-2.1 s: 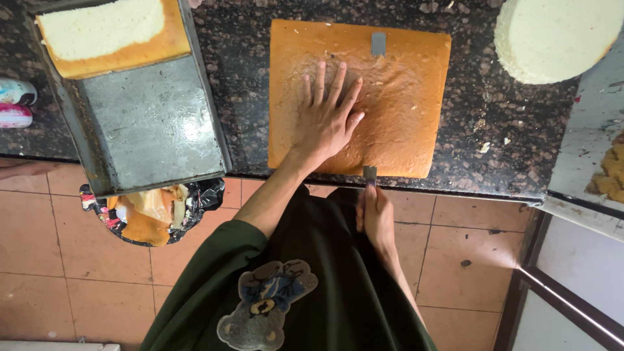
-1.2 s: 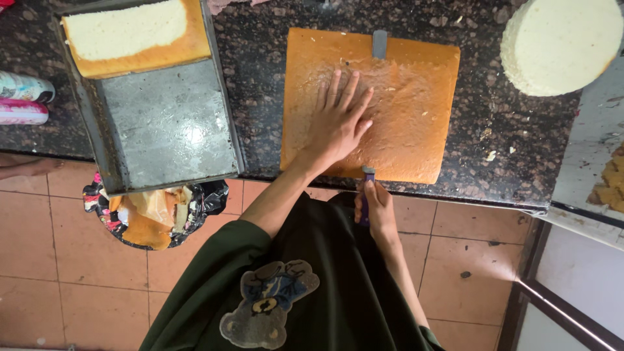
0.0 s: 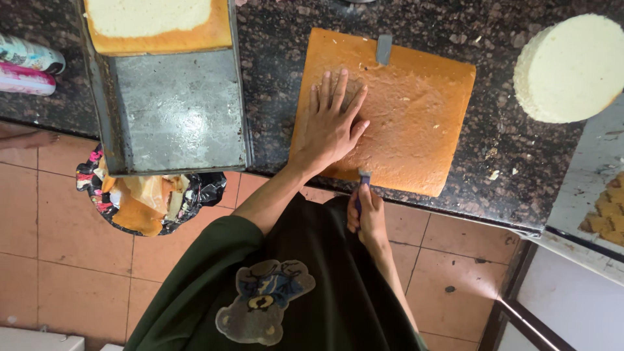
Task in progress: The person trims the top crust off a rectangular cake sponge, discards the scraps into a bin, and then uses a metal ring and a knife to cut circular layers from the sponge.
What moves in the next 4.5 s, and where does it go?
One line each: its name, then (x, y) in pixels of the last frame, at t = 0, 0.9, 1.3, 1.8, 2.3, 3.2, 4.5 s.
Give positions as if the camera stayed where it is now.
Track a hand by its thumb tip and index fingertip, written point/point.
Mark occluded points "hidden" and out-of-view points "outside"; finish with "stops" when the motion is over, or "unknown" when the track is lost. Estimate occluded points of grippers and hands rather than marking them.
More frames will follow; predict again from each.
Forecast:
long knife with purple handle: (366, 172) (351, 172) (345, 170) (340, 172) (334, 171) (328, 171) (411, 196)
left hand: (367, 124)/(365, 87) (365, 123)/(362, 87) (363, 123)/(361, 88) (359, 122)/(353, 89) (361, 125)/(347, 91) (359, 122)/(344, 89) (339, 116)/(323, 90)
right hand: (365, 187)/(354, 201) (355, 183)/(346, 197) (349, 181)/(342, 195) (347, 182)/(342, 196) (347, 187)/(345, 203) (352, 189)/(355, 204) (425, 216)/(416, 232)

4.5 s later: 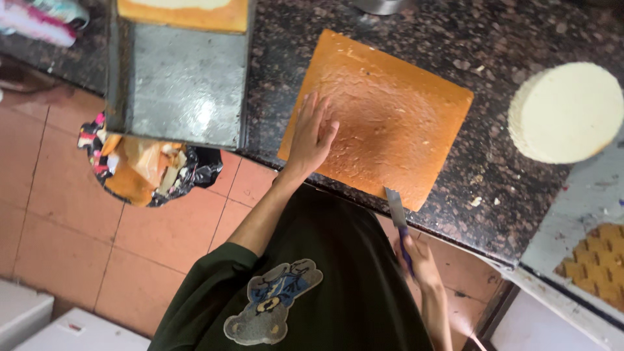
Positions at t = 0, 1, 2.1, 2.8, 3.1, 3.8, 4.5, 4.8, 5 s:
long knife with purple handle: (396, 210) (443, 175) outside stops
brown sponge crust sheet: (375, 127) (336, 97) (303, 129) (226, 155) (143, 200) (159, 165) stops
metal cake ring: (380, 6) (380, 6) (380, 6) (380, 6) (380, 6) (380, 6) outside (455, 46) (443, 113)
left hand: (339, 122)/(328, 95) (276, 84)/(318, 67) (265, 120)/(288, 107) (158, 176)/(160, 157) (95, 237)/(102, 234) (289, 111)/(290, 92) outside (426, 114)/(410, 97) (418, 167)/(406, 151)
right hand: (408, 234)/(397, 249) (463, 217)/(473, 200) (368, 171)/(381, 142) (217, 171)/(216, 153) (124, 205)/(131, 180) (336, 129)/(333, 115) (489, 162)/(483, 147) (507, 153)/(504, 136) (489, 172)/(502, 144)

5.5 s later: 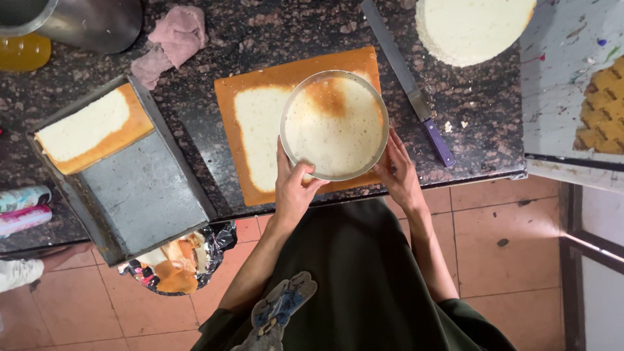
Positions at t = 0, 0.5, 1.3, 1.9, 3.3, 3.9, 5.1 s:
long knife with purple handle: (409, 86) (409, 86) (457, 68) (489, 104) (407, 55) (422, 81) (286, 9)
metal cake ring: (334, 126) (342, 127) (369, 122) (350, 107) (330, 84) (324, 83) (327, 104)
left hand: (328, 175)/(310, 171) (332, 179)/(316, 167) (371, 173)/(376, 160) (391, 151)/(385, 137) (389, 149)/(382, 140) (387, 146)/(385, 137) (396, 152)/(395, 134)
right hand: (375, 164)/(386, 129) (386, 166)/(394, 134) (501, 117)/(508, 99) (540, 166)/(552, 138) (508, 110)/(497, 132) (476, 126)/(480, 115) (341, 25)/(347, 11)

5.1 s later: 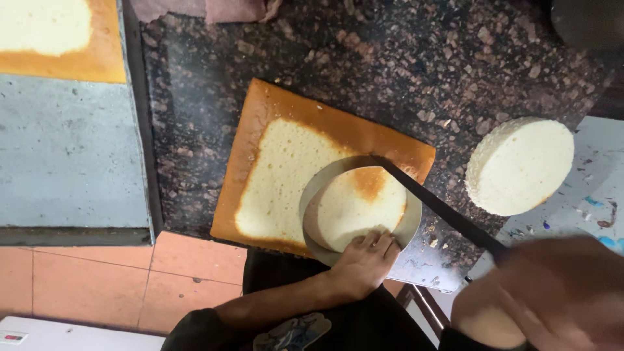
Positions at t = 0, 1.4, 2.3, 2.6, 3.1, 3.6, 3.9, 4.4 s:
long knife with purple handle: (466, 226) (292, 275) (257, 265) (267, 266) (275, 277) (277, 299) (290, 347) outside
metal cake ring: (360, 212) (375, 187) (369, 157) (367, 157) (361, 148) (344, 134) (338, 137) (377, 143)
left hand: (385, 266)/(393, 245) (409, 253)/(400, 234) (398, 218)/(401, 210) (391, 222)/(398, 213) (388, 208)/(389, 202) (377, 194)/(374, 192) (369, 220)/(367, 211) (308, 187)/(325, 178)
right hand: (534, 339)/(556, 329) outside outside/(307, 248) (343, 350)/(316, 247) outside/(332, 288) outside/(336, 327) outside/(332, 337) outside

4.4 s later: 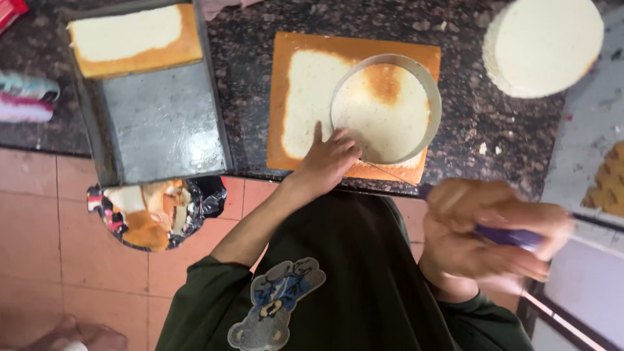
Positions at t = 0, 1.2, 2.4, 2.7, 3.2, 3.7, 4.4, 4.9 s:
long knife with purple handle: (419, 189) (489, 166) (552, 124) (554, 118) (553, 108) (553, 96) (612, 130) (498, 76)
metal cake ring: (385, 109) (392, 109) (392, 106) (394, 108) (393, 108) (393, 105) (407, 98) outside
left hand: (346, 160)/(356, 149) (365, 159)/(368, 163) (393, 164)/(401, 161) (393, 165)/(401, 161) (396, 165)/(405, 159) (400, 163)/(407, 156) (409, 157)/(417, 148) (412, 38)/(419, 40)
right hand: (529, 269)/(490, 219) outside/(610, 181) outside outside outside outside outside (511, 140)/(517, 132)

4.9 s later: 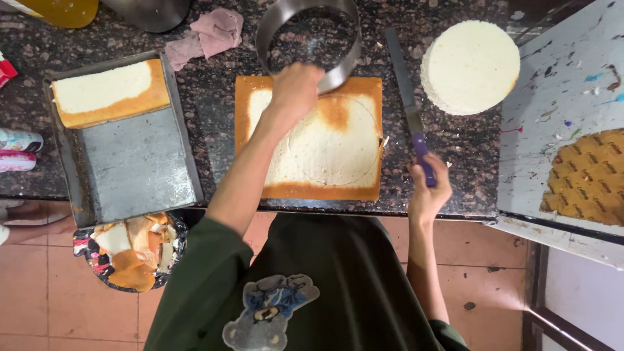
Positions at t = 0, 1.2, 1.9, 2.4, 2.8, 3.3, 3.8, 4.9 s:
long knife with purple handle: (410, 107) (393, 107) stops
metal cake ring: (308, 41) (281, 10) stops
round sponge layer with brown patch: (333, 139) (320, 137) (326, 137) (342, 119) (426, 98) (474, 57) (476, 59) (471, 58)
left hand: (312, 87)/(321, 87) (282, 121)/(288, 113) (300, 147)/(315, 113) (320, 101)/(325, 76) (387, 78)/(396, 73) (444, 35)/(435, 27) (445, 43)/(432, 25) (416, 35)/(427, 31)
right hand: (418, 168)/(423, 159) (333, 152)/(348, 136) (385, 134)/(393, 121) (385, 127)/(389, 109) (472, 101)/(465, 84) (515, 58)/(513, 46) (506, 68)/(516, 53) (523, 61)/(523, 50)

